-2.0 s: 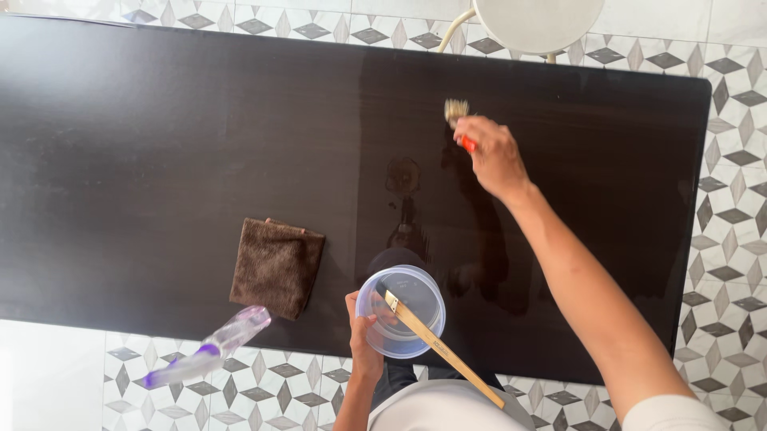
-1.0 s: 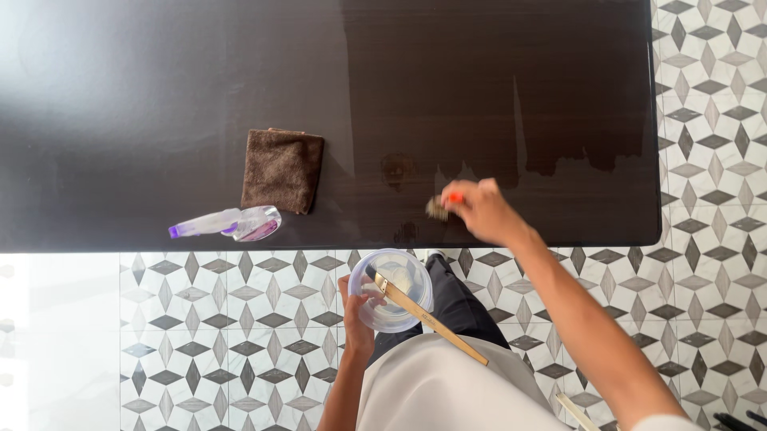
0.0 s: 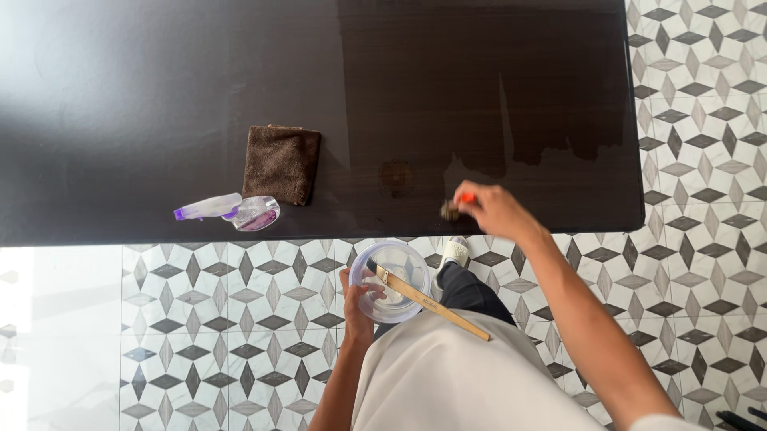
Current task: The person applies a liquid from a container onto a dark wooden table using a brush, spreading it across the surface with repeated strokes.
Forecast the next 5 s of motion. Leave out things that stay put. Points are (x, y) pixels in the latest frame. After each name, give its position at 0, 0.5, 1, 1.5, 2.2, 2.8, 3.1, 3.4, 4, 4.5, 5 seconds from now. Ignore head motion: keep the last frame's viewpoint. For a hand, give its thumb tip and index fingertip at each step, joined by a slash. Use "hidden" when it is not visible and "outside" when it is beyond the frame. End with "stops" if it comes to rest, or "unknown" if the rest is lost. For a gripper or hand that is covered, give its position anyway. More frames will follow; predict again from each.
red-handled paintbrush: (458, 205) (464, 190) (476, 174) (489, 233) (491, 219) (475, 161) (499, 203) (518, 116) (523, 126) (537, 191) (545, 151)
clear round plastic container: (389, 281) (403, 273) (414, 263) (420, 264) (429, 257) (432, 249) (434, 249) (442, 238) (467, 224) (469, 228) (478, 233)
long wooden-handled paintbrush: (428, 302) (443, 289) (452, 278) (459, 280) (468, 274) (472, 266) (474, 264) (484, 252) (510, 236) (512, 240) (521, 246)
left hand: (362, 285)/(363, 272) (377, 278)/(378, 265) (386, 267)/(387, 253) (393, 268)/(393, 255) (401, 261)/(401, 249) (408, 257)/(405, 242) (410, 254)/(406, 242) (419, 244)/(413, 231) (447, 233)/(438, 222) (448, 234)/(438, 224) (456, 238)/(447, 228)
right hand: (460, 202)/(456, 198) (476, 203)/(463, 201) (478, 177)/(474, 170) (492, 240)/(487, 240) (496, 232)/(486, 226) (478, 170)/(469, 166) (496, 207)/(491, 207) (515, 132)/(509, 126) (525, 134)/(518, 128) (539, 196)/(533, 193) (548, 164)/(540, 160)

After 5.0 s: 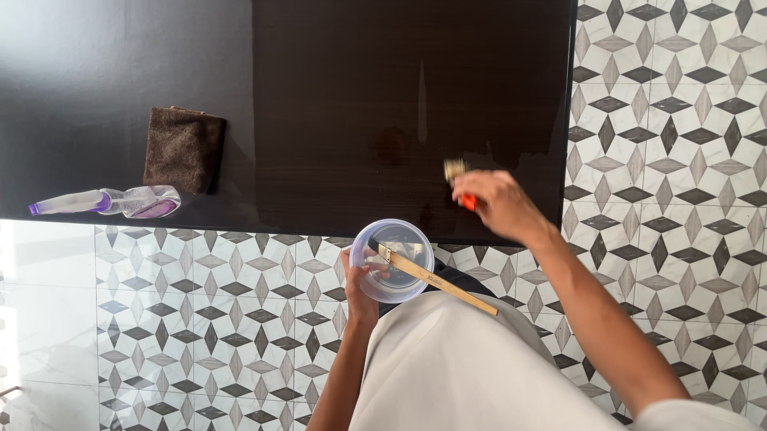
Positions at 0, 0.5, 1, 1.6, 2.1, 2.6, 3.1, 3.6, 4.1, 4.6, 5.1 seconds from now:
red-handled paintbrush: (461, 186) (470, 183) (481, 239) (494, 186) (499, 184) (505, 267) (516, 196) (520, 228) (531, 247) (535, 174) (531, 229)
clear round plastic container: (392, 261) (391, 257) (392, 263) (392, 270) (387, 274) (382, 284) (406, 283) (432, 274) (447, 277) (454, 277) (447, 282)
long wooden-handled paintbrush: (433, 279) (433, 277) (430, 282) (431, 292) (421, 303) (417, 311) (444, 307) (473, 293) (488, 294) (494, 295) (488, 298)
left hand: (365, 267)/(363, 252) (365, 264)/(364, 250) (367, 268)/(365, 252) (365, 276)/(365, 258) (356, 276)/(361, 261) (352, 287)/(356, 271) (377, 286)/(381, 272) (407, 282)/(406, 265) (420, 282)/(420, 268) (428, 284)/(426, 269) (421, 289)/(418, 273)
right hand: (464, 200)/(455, 195) (470, 185)/(462, 176) (481, 243)/(475, 240) (501, 205)/(487, 194) (500, 200)/(491, 191) (505, 272)/(499, 269) (522, 210)/(512, 204) (519, 229)/(513, 224) (534, 254)/(524, 249) (539, 189)/(529, 183) (526, 226)/(523, 225)

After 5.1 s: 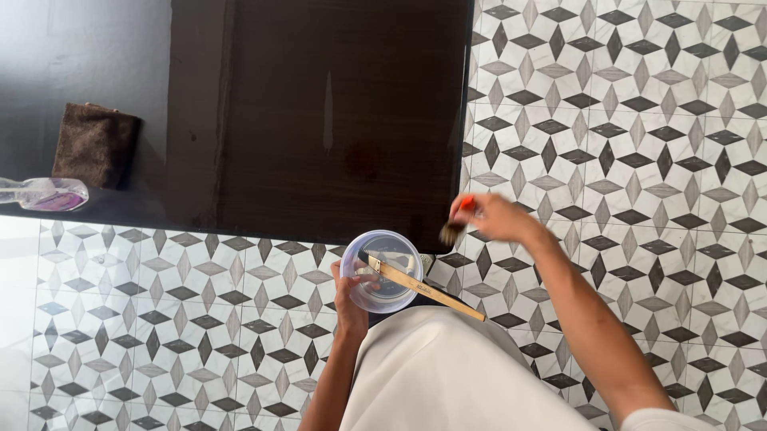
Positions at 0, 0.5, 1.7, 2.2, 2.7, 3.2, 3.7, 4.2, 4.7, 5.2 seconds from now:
red-handled paintbrush: (459, 219) (468, 230) (495, 92) (467, 237) (459, 163) (452, 148) (426, 270) (426, 165) (373, 250) (349, 287)
clear round plastic container: (381, 272) (386, 271) (384, 244) (380, 246) (382, 266) (364, 278) (339, 295) (323, 303) (280, 312) (274, 316)
long wooden-handled paintbrush: (421, 287) (425, 288) (424, 264) (421, 264) (423, 283) (406, 293) (379, 306) (361, 324) (315, 333) (308, 336)
left hand: (354, 278)/(354, 263) (357, 276)/(357, 263) (357, 250)/(357, 237) (353, 251)/(354, 238) (354, 273)/(353, 258) (337, 290)/(336, 272) (312, 305)/(313, 290) (294, 309)/(299, 293) (250, 316)/(257, 300) (244, 322)/(251, 304)
right hand: (454, 216)/(453, 216) (473, 238)/(465, 234) (494, 99)/(491, 92) (468, 237)/(464, 238) (463, 178)/(456, 176) (444, 161)/(442, 154) (436, 285)/(421, 280) (431, 175)/(423, 168) (373, 253)/(370, 242) (346, 289)/(346, 283)

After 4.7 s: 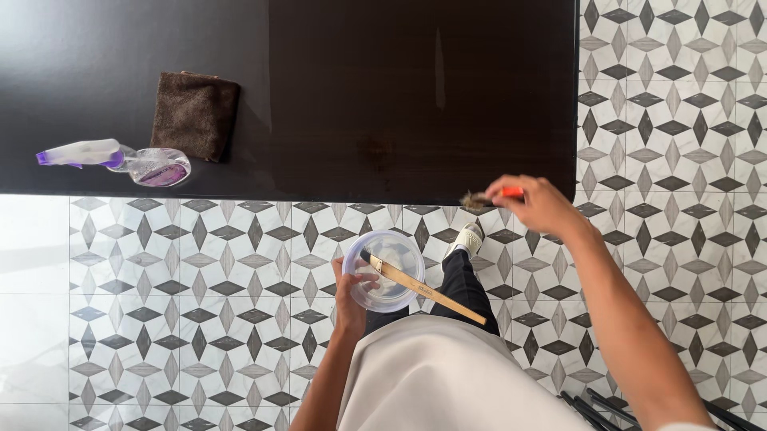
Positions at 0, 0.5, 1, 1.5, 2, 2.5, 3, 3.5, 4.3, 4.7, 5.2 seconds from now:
red-handled paintbrush: (493, 198) (469, 236) (460, 174) (466, 178) (477, 201) (479, 137) (465, 65) (467, 61) (475, 24) outside outside
clear round plastic container: (383, 271) (378, 275) (380, 276) (380, 273) (385, 261) (397, 223) (400, 193) (396, 182) (402, 161) (409, 151) (414, 131)
long wooden-handled paintbrush: (423, 290) (416, 293) (419, 295) (418, 293) (423, 281) (437, 242) (442, 207) (439, 198) (444, 178) (452, 169) (454, 151)
left hand: (355, 275)/(357, 261) (350, 282)/(351, 265) (353, 282)/(354, 265) (352, 280)/(354, 262) (358, 265)/(357, 251) (369, 229)/(368, 215) (373, 197)/(370, 187) (369, 185)/(366, 176) (375, 162)/(374, 156) (382, 150)/(381, 144) (386, 128)/(385, 123)
right hand: (494, 200)/(488, 190) (468, 237)/(465, 233) (459, 183)/(458, 172) (468, 184)/(465, 175) (475, 202)/(474, 193) (482, 148)/(471, 143) (465, 82)/(459, 75) (468, 68)/(461, 61) (471, 31)/(469, 27) outside outside

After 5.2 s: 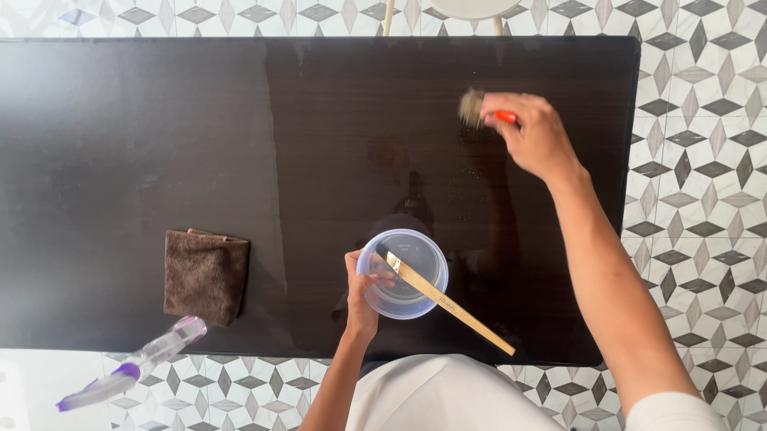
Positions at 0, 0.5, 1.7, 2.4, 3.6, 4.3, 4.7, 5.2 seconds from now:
red-handled paintbrush: (488, 113) (497, 93) (444, 40) (342, 75) (316, 310) (317, 371) (303, 345) (272, 335)
clear round plastic container: (403, 274) (401, 261) (381, 271) (334, 278) (306, 374) (281, 394) (246, 397) (230, 401)
long wooden-handled paintbrush: (445, 300) (444, 292) (425, 300) (379, 299) (347, 387) (319, 409) (285, 413) (268, 417)
left hand: (372, 277)/(374, 259) (369, 259)/(373, 242) (351, 275)/(353, 258) (304, 286)/(309, 268) (277, 387)/(279, 366) (251, 405)/(255, 382) (215, 410)/(220, 387) (198, 411)/(203, 389)
right hand: (484, 117)/(479, 109) (494, 96)/(495, 90) (433, 34)/(433, 40) (340, 64)/(348, 69) (314, 321)/(315, 315) (312, 378)/(316, 370) (304, 351)/(308, 344) (270, 340)/(277, 334)

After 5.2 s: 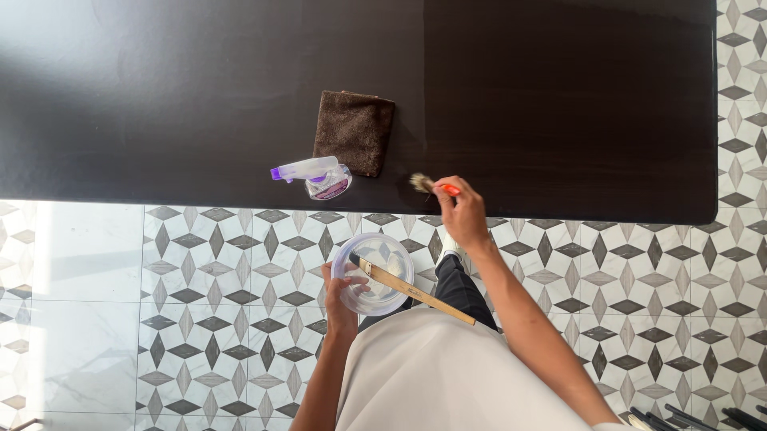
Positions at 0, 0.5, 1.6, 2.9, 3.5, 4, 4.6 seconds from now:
red-handled paintbrush: (435, 187) (406, 186) (441, 195) (468, 162) (469, 122) (462, 87) (460, 75)
clear round plastic container: (373, 274) (365, 275) (388, 255) (430, 214) (398, 187) (386, 176) (421, 173)
long wooden-handled paintbrush: (412, 291) (406, 290) (429, 272) (468, 235) (438, 197) (424, 184) (458, 193)
folded brown cloth: (354, 133) (354, 133) (354, 133) (354, 133) (356, 121) (353, 114) (366, 123)
clear spray bottle with purple nozzle: (319, 176) (319, 176) (319, 176) (319, 176) (325, 204) (321, 209) (340, 215)
left hand: (345, 280)/(344, 264) (337, 281)/(337, 266) (362, 262)/(359, 246) (402, 214)/(403, 201) (372, 193)/(369, 183) (360, 183)/(359, 173) (394, 174)/(395, 161)
right hand: (435, 188)/(436, 189) (406, 187)/(407, 188) (440, 202)/(441, 198) (467, 166)/(467, 164) (466, 125)/(467, 125) (462, 90)/(463, 89) (463, 76)/(464, 74)

